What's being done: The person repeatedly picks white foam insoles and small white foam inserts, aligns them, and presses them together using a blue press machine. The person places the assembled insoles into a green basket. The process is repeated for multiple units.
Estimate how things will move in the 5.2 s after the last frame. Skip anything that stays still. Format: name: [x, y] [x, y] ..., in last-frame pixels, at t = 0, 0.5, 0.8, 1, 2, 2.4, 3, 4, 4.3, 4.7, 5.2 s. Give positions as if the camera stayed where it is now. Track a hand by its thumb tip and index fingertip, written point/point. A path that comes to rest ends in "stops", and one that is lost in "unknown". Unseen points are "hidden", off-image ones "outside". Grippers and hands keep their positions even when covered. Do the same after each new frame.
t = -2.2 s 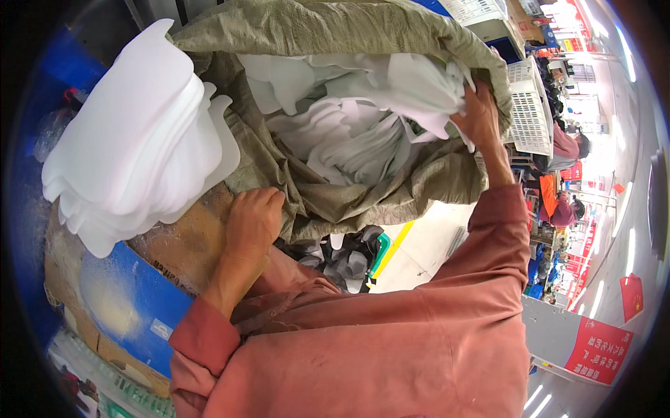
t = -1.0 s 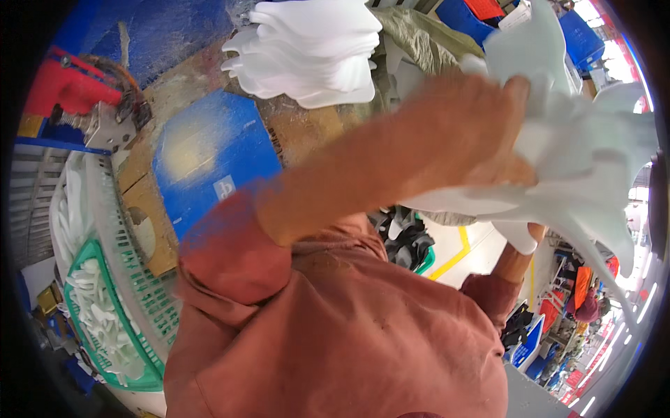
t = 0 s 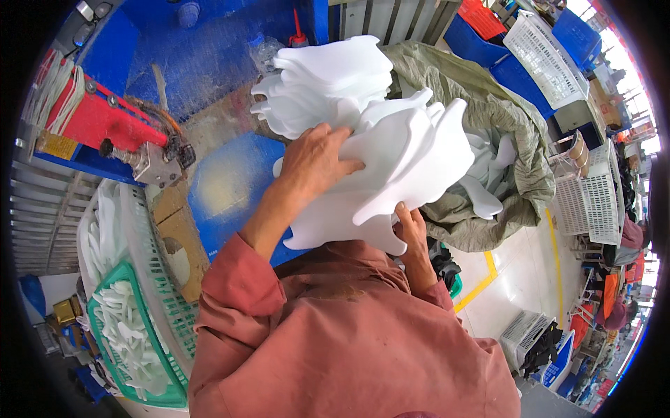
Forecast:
bunch of white foam insoles: [382, 167] [378, 153] [381, 154] [384, 149] [387, 166] [389, 173] [399, 105] [356, 55] [331, 56] [308, 62] [303, 37]
left hand: [356, 168]/[344, 133] [326, 166]/[287, 132] [321, 159]/[290, 139] [318, 152]/[304, 141] [335, 178]/[335, 175] [343, 197]/[342, 188] [327, 132]/[316, 116] [292, 58]/[282, 69] [276, 75]/[276, 83] [267, 83]/[234, 76] [339, 50]/[328, 7]
right hand: [398, 203]/[393, 195] [400, 194]/[395, 180] [399, 193]/[398, 176] [406, 186]/[400, 171] [414, 204]/[407, 184] [420, 211]/[407, 194] [449, 166]/[430, 148] [395, 87]/[378, 93] [379, 73]/[411, 57] [378, 64]/[373, 31] [371, 64]/[370, 34]

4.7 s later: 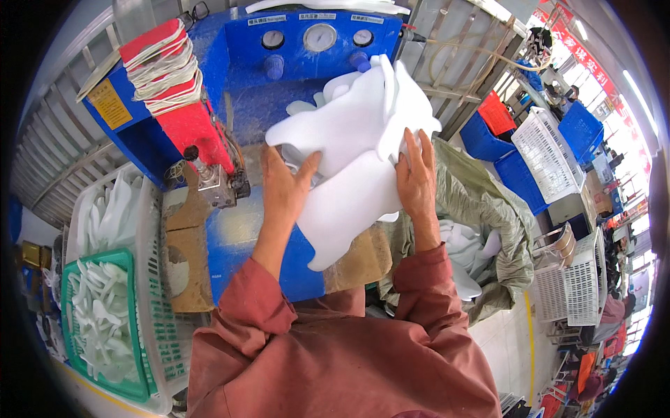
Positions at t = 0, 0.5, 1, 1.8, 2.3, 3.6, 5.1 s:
bunch of white foam insoles: [354, 144] [359, 126] [359, 144] [353, 146] [332, 143] [331, 161] [359, 131]
left hand: [319, 152]/[292, 135] [388, 152]/[390, 117] [354, 114]/[344, 123] [364, 153]/[347, 116] [313, 207]/[327, 166] [285, 249]/[288, 227] [332, 150]/[355, 127]
right hand: [404, 159]/[408, 132] [399, 157]/[404, 133] [386, 137]/[389, 120] [388, 129]/[395, 114] [388, 129]/[396, 110] [377, 150]/[389, 121] [476, 110]/[468, 107]

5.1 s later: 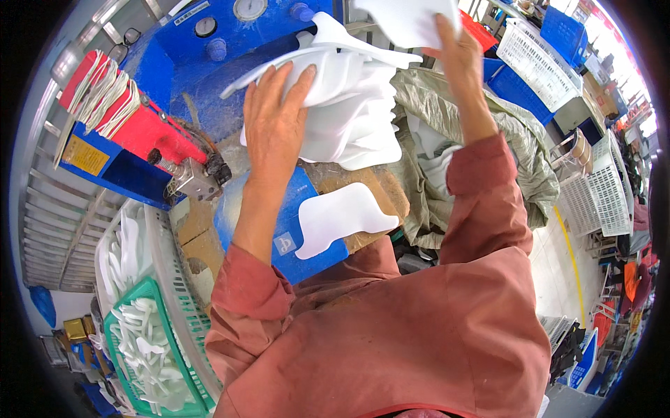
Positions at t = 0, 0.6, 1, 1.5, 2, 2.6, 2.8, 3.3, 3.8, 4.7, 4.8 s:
bunch of white foam insoles: [319, 75] [322, 84] [323, 90] [322, 97] [322, 100] [324, 90] [327, 92] [330, 76] [327, 80] [327, 89] [327, 89]
white foam insole: [410, 16] [481, 128] [375, 215] [361, 216] stops
white foam insole: [356, 44] [356, 44] [356, 44] [356, 44] [356, 44] [419, 36] [419, 36] [397, 35] [412, 32] [465, 63] [441, 59]
left hand: [301, 105]/[313, 72] [317, 129]/[305, 90] [320, 139]/[302, 94] [326, 164]/[312, 112] [336, 173]/[316, 114] [302, 143]/[316, 109] [303, 137]/[329, 109] [307, 101]/[329, 71] [323, 106]/[313, 66] [294, 223]/[281, 198] [301, 250]/[292, 229]
right hand: [438, 17]/[430, 20] [488, 163]/[484, 150] [397, 240]/[391, 220] [371, 262]/[364, 228] [397, 120]/[399, 89] [435, 62]/[432, 58] [431, 69]/[427, 65] [413, 70]/[410, 66] [431, 63]/[429, 59] [494, 40]/[494, 28] [485, 35]/[485, 22]

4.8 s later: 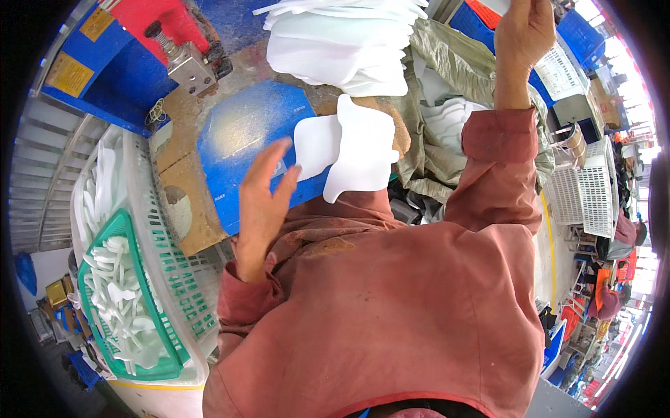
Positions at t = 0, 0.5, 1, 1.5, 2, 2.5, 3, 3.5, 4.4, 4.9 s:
white foam insole: [364, 147] [364, 147] [364, 144] [357, 168] [253, 200] [208, 183] [212, 167] [242, 133] [251, 126] [286, 114]
left hand: [297, 167]/[289, 142] [321, 213]/[316, 192] [322, 212]/[318, 189] [287, 202]/[279, 174] [221, 225]/[218, 209] [174, 208]/[162, 189] [169, 189]/[162, 171] [193, 154]/[190, 140] [195, 145]/[195, 133] [224, 135]/[219, 114]
right hand: outside [435, 30]/[432, 9] [378, 188]/[360, 165] [406, 182]/[396, 166] [279, 164]/[271, 158] [232, 128]/[225, 130] [239, 113]/[231, 111] [270, 83]/[266, 79] [276, 75]/[277, 72] [316, 73]/[321, 63]

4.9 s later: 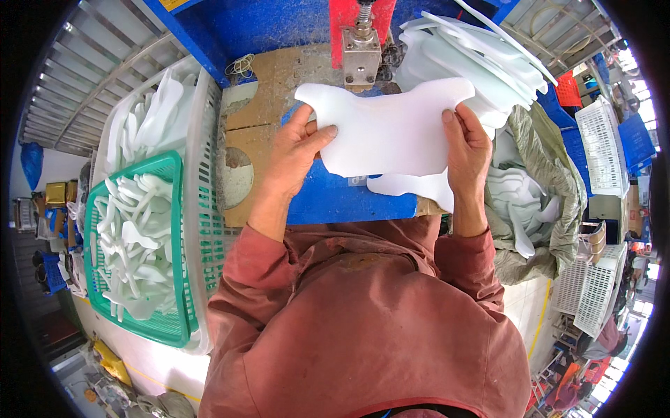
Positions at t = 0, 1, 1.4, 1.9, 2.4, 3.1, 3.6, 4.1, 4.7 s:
white foam insole: [386, 131] [386, 159] [314, 180] [320, 186] [313, 185] [326, 193] [317, 197] stops
white foam insole: [421, 186] [421, 186] [430, 173] [429, 172] [446, 180] [454, 179] stops
left hand: [334, 130]/[332, 104] [342, 153]/[341, 137] [274, 187]/[273, 162] [283, 194]/[281, 170] [281, 192]/[280, 171] [274, 234]/[260, 209] [152, 237]/[148, 211] [91, 218]/[81, 195] [318, 244]/[329, 221]
right hand: [445, 114]/[447, 104] [466, 160]/[459, 147] [438, 192]/[455, 172] [442, 200]/[462, 183] [469, 210]/[478, 199] [483, 189]/[485, 177] [445, 204]/[446, 185] [404, 194]/[399, 170] [369, 272]/[338, 237]

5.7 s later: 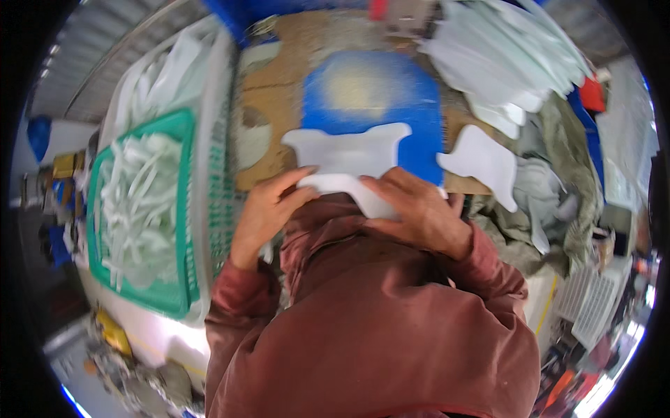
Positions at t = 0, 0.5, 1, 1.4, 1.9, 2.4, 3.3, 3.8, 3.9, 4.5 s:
small white foam insert: [356, 188] [334, 156] [336, 143] [336, 144] [338, 145] [336, 143] [352, 148] [350, 149] [349, 148] [350, 142]
left hand: [305, 193]/[308, 174] [291, 159]/[290, 145] [288, 141]/[286, 135] [289, 142]/[287, 137] [292, 139]/[286, 138] [304, 134]/[305, 122] [323, 148]/[320, 138] [320, 147]/[318, 132] [322, 144]/[319, 125] [371, 154]/[374, 141]
right hand: [373, 226]/[364, 181] [358, 192]/[340, 155] [338, 173]/[327, 142] [337, 169]/[328, 140] [336, 168]/[333, 145] [337, 165]/[331, 145] [389, 136]/[387, 130] [383, 134]/[384, 126] [383, 134]/[385, 124] [403, 137]/[404, 135]

